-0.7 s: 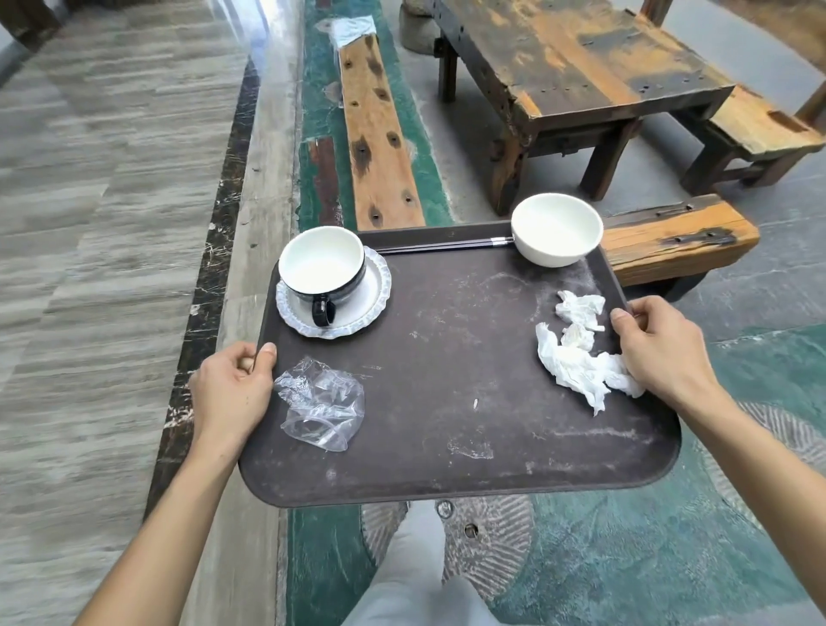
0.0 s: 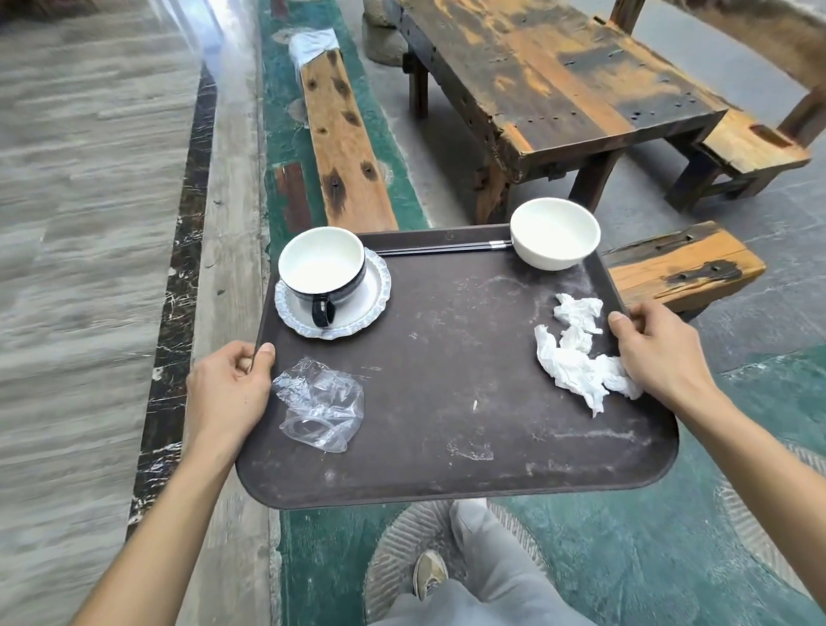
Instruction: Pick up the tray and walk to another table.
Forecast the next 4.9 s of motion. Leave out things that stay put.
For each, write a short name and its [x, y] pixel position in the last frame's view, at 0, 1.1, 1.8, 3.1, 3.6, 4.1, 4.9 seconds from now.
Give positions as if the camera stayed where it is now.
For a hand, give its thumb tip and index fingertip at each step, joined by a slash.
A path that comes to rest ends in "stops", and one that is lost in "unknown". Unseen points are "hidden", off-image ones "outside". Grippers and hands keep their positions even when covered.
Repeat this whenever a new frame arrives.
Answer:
brown plastic tray with dishes and scraps: [453, 363] [475, 153] [464, 91] [491, 25] [492, 7] outside [546, 32]
left hand: [266, 343]/[260, 371] [357, 141]/[356, 157] [370, 72]/[365, 88] [423, 8]/[419, 17] outside outside [516, 8]/[510, 14]
right hand: [616, 311]/[621, 329] [584, 125]/[586, 137] [558, 76]/[559, 87] [566, 20]/[565, 27] [560, 7]/[558, 15] [584, 6]/[581, 14] [588, 50]/[586, 56]

